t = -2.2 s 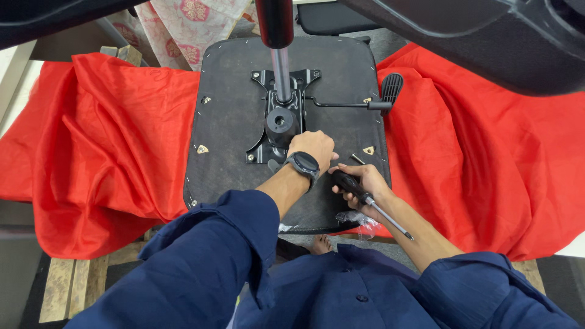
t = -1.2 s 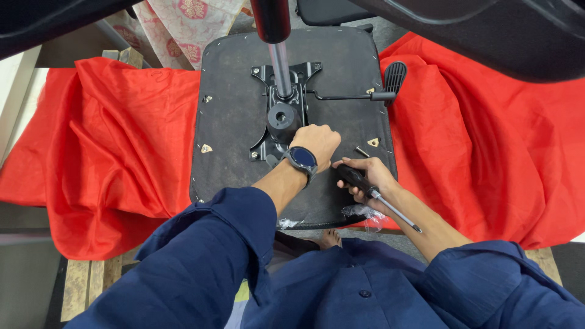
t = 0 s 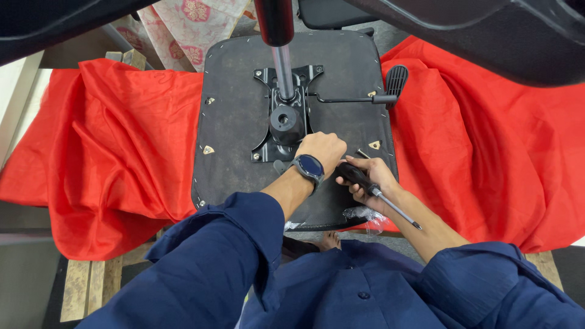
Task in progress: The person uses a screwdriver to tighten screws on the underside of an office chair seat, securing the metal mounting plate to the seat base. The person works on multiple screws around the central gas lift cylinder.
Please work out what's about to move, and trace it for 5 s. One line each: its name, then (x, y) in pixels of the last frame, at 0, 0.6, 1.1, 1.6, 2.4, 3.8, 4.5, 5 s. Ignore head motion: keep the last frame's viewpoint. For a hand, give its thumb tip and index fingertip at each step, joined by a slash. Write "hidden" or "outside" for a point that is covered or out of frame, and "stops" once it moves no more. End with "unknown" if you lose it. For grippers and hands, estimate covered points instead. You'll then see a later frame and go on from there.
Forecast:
left hand: (338, 163)/(332, 154) (336, 151)/(322, 153) (322, 166)/(321, 152) (326, 155)/(320, 155) (337, 160)/(327, 150) (341, 153)/(321, 152) (335, 153)/(326, 147) (333, 157)/(323, 146)

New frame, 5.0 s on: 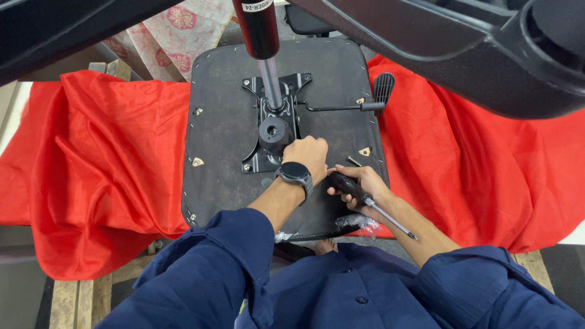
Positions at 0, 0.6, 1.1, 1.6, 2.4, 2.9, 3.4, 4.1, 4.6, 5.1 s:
left hand: (325, 166)/(314, 154) (329, 171)/(320, 153) (334, 156)/(319, 154) (327, 167)/(322, 150) (321, 162)/(320, 155) (331, 171)/(316, 159) (326, 162)/(322, 154) (325, 153)/(314, 151) (322, 166)/(316, 154) (320, 165)/(316, 154)

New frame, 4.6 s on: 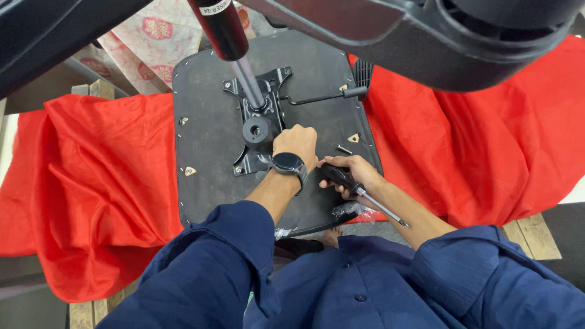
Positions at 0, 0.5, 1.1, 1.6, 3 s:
left hand: (314, 158)/(306, 147) (311, 158)/(306, 147) (317, 159)/(308, 148) (316, 147)/(303, 153) (320, 162)/(307, 151)

